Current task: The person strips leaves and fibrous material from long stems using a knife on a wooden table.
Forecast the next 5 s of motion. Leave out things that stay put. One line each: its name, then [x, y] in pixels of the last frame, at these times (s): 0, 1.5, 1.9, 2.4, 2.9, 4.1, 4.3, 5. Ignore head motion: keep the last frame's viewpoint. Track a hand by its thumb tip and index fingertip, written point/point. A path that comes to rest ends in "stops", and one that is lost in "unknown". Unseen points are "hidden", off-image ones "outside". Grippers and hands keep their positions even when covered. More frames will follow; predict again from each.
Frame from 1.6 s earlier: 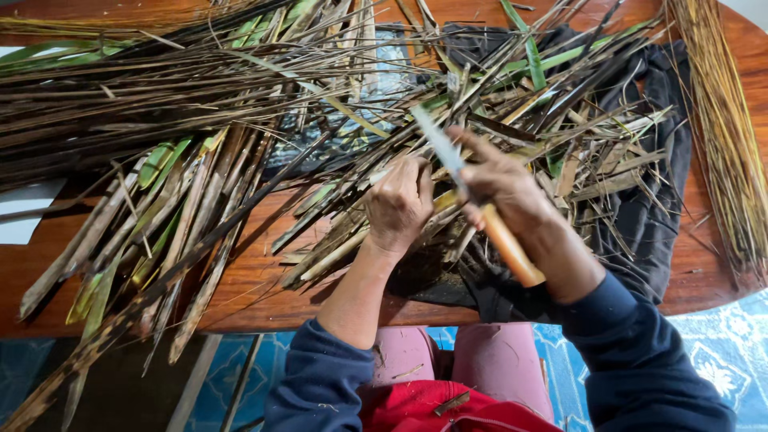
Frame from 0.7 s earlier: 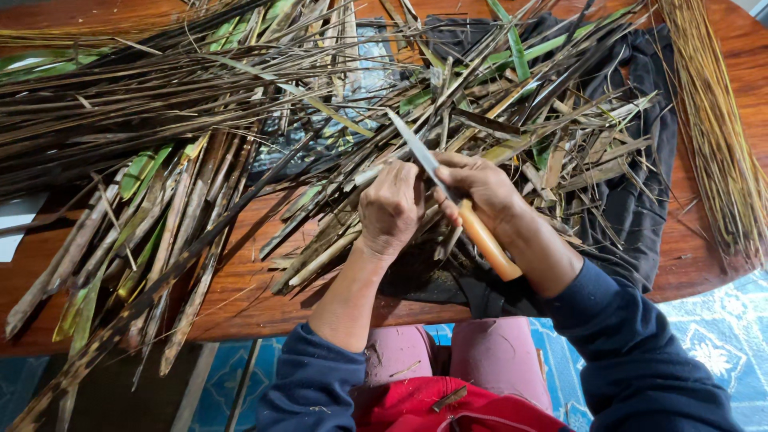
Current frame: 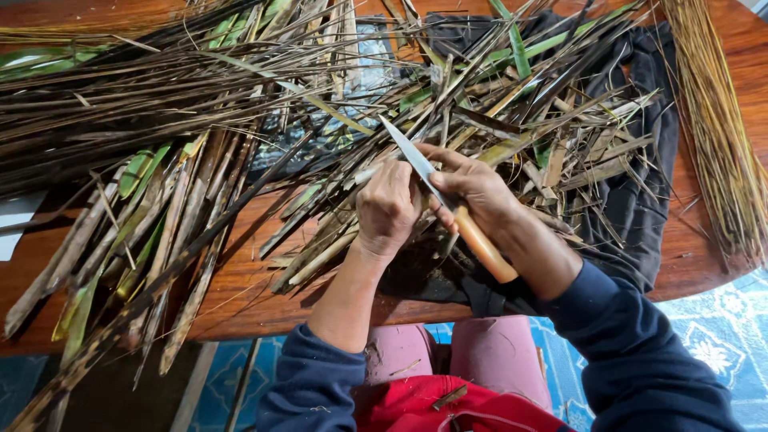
knife with orange handle: [454, 204] [459, 206] [496, 163] [449, 206] [474, 176] [505, 147] [468, 180] [448, 196]
thin stripped leaf rib: [437, 149] [437, 152] [456, 149] [441, 155] [441, 150] [453, 145] [438, 151] [436, 156]
right hand: [431, 178]/[420, 148] [437, 178]/[431, 152] [487, 129]/[483, 123] [429, 177]/[418, 160] [467, 144]/[459, 139] [507, 119]/[493, 107] [461, 151]/[452, 139] [438, 166]/[429, 152]

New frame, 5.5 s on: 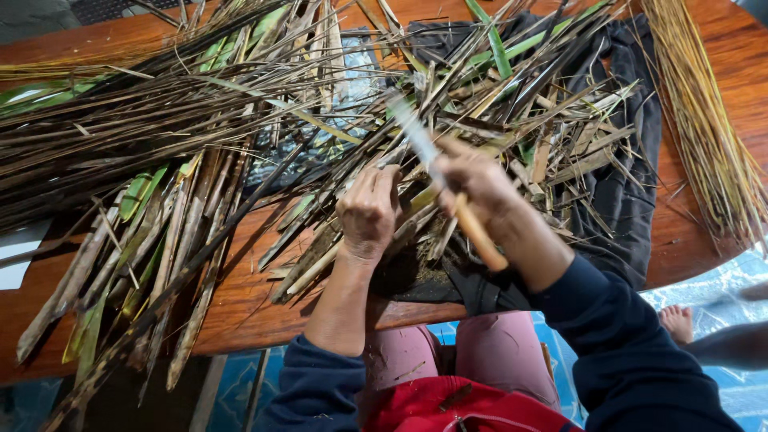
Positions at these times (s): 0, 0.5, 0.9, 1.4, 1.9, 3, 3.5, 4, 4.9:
knife with orange handle: [451, 188] [488, 153] [439, 200] [487, 155] [458, 178] [463, 173] [465, 172] [489, 148] [454, 182]
thin stripped leaf rib: [422, 154] [437, 145] [417, 154] [432, 143] [427, 147] [430, 148] [430, 148] [439, 142] [418, 148]
right hand: [438, 154]/[430, 134] [483, 120]/[472, 109] [418, 182]/[408, 149] [476, 125]/[467, 96] [444, 152]/[438, 127] [454, 144]/[450, 118] [454, 142]/[450, 119] [488, 120]/[481, 107] [442, 152]/[439, 114]

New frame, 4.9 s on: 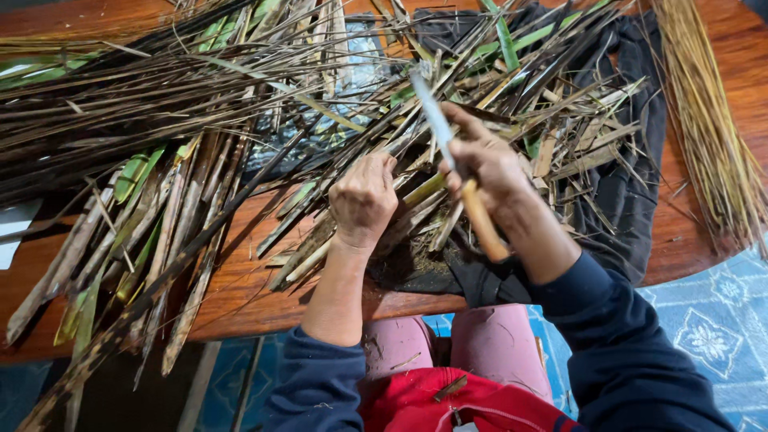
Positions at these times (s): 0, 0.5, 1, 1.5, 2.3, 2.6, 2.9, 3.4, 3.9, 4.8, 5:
knife with orange handle: [461, 174] [453, 183] [454, 178] [468, 163] [451, 186] [455, 181] [445, 194] [470, 164] [454, 182] [434, 219] [434, 219]
thin stripped leaf rib: [426, 138] [423, 136] [428, 142] [431, 138] [425, 142] [430, 143] [425, 144] [436, 143] [429, 141] [423, 155] [431, 148]
left hand: [392, 158]/[390, 164] [392, 155]/[387, 160] [408, 162]/[398, 163] [396, 160]/[391, 165] [400, 163]/[396, 166] [400, 161]/[396, 166] [395, 162]/[394, 165] [400, 165]/[398, 170] [400, 162]/[398, 165] [394, 156]/[394, 153] [420, 165]/[419, 162]
right hand: [450, 143]/[447, 104] [437, 158]/[438, 111] [444, 148]/[443, 118] [465, 132]/[461, 104] [436, 156]/[435, 111] [444, 153]/[440, 120] [430, 170]/[425, 124] [466, 133]/[459, 108] [441, 155]/[436, 125] [433, 154]/[428, 136] [433, 164]/[426, 153]

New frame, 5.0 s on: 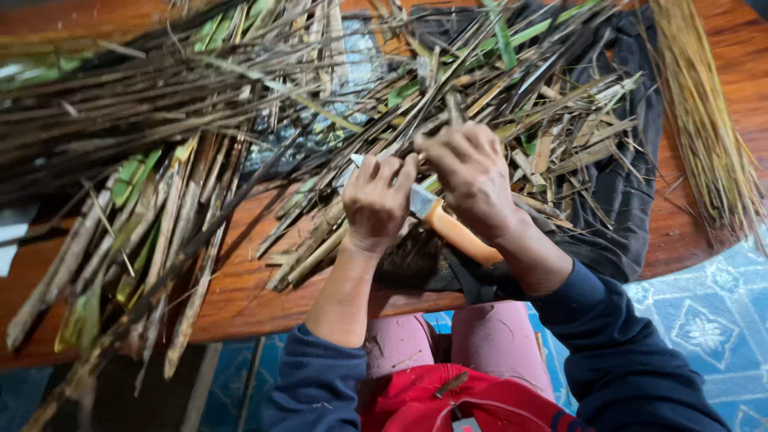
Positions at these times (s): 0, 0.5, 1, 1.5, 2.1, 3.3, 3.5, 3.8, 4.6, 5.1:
thin stripped leaf rib: [426, 144] outside outside hidden hidden hidden hidden hidden hidden hidden
long dark palm leaf stem: [179, 253] [179, 253] [179, 253] [179, 253] [179, 253] [179, 253] [179, 253] [179, 253] [202, 265] [153, 201]
left hand: [415, 161]/[414, 158] [411, 162]/[410, 147] [401, 160]/[388, 132] [401, 164]/[392, 140] [375, 169]/[374, 161] [335, 241]/[326, 242] [323, 238]/[308, 232] [222, 234]/[197, 221] [202, 274]/[194, 267] [158, 179]/[160, 180]
right hand: [428, 160]/[420, 148] outside outside outside [745, 224]/[746, 218] [397, 214]/[390, 184] [395, 213]/[394, 185] [396, 211]/[393, 184] [402, 210]/[394, 176] [404, 207]/[395, 177]

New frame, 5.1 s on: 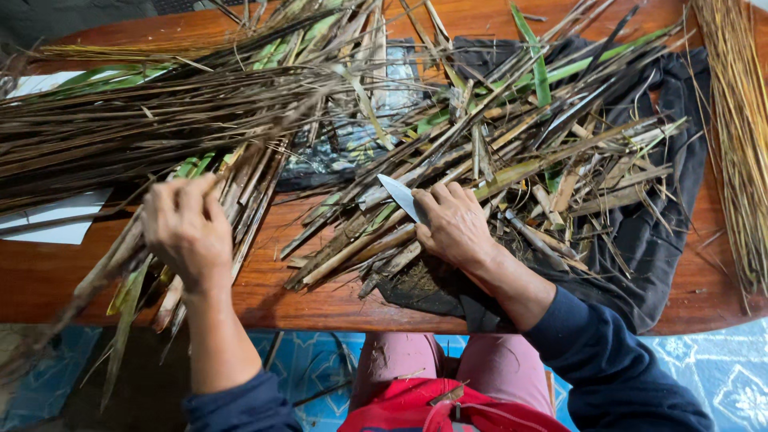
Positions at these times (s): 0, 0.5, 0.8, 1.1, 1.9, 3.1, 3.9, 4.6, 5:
knife with orange handle: [438, 229] [435, 230] [437, 229] [439, 230] [433, 227] [459, 204] [454, 216] [450, 226] [453, 230]
long dark palm leaf stem: [198, 198] [301, 78] [444, 80] [486, 102] [466, 124] [415, 90] [444, 91] [487, 99] [527, 92]
left hand: [205, 179]/[207, 180] [296, 78]/[297, 73] [433, 78]/[445, 71] [492, 95]/[483, 43] [378, 202]/[374, 189] [386, 150]/[386, 161] [406, 167]/[392, 159] [401, 166]/[408, 174] [397, 169]/[407, 174]
right hand: [421, 226]/[416, 196] [419, 225]/[418, 198] [425, 221]/[423, 203] [429, 220]/[430, 210] [417, 224]/[414, 195] [439, 165]/[433, 154] [432, 179]/[420, 161] [424, 192]/[415, 159] [423, 201]/[406, 164]

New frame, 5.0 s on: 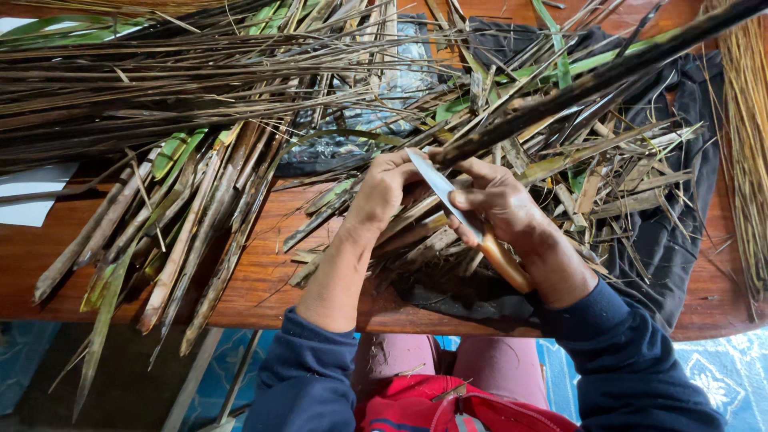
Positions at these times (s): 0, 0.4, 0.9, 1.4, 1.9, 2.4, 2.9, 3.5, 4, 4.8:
knife with orange handle: [474, 228] [480, 223] [484, 223] [478, 213] [479, 217] [498, 187] [479, 220] [509, 183] [463, 224] [488, 197]
long dark palm leaf stem: [582, 88] [526, 71] [601, 82] [548, 70] [523, 73] [537, 86] [568, 84] [563, 94] [512, 90] [524, 80]
left hand: [426, 162]/[438, 168] [433, 171]/[439, 171] [433, 180]/[446, 177] [432, 161]/[433, 145] [425, 164]/[432, 168] [425, 171]/[435, 163] [418, 163]/[422, 165] [423, 166]/[420, 161] [422, 163]/[422, 153] [435, 171]/[435, 168]
right hand: [453, 198]/[435, 157] [467, 201]/[445, 157] [469, 203]/[453, 175] [460, 180]/[450, 143] [460, 182]/[446, 146] [494, 149]/[490, 130] [453, 181]/[450, 161] [503, 141]/[503, 122] [444, 182]/[443, 146] [483, 155]/[484, 126]

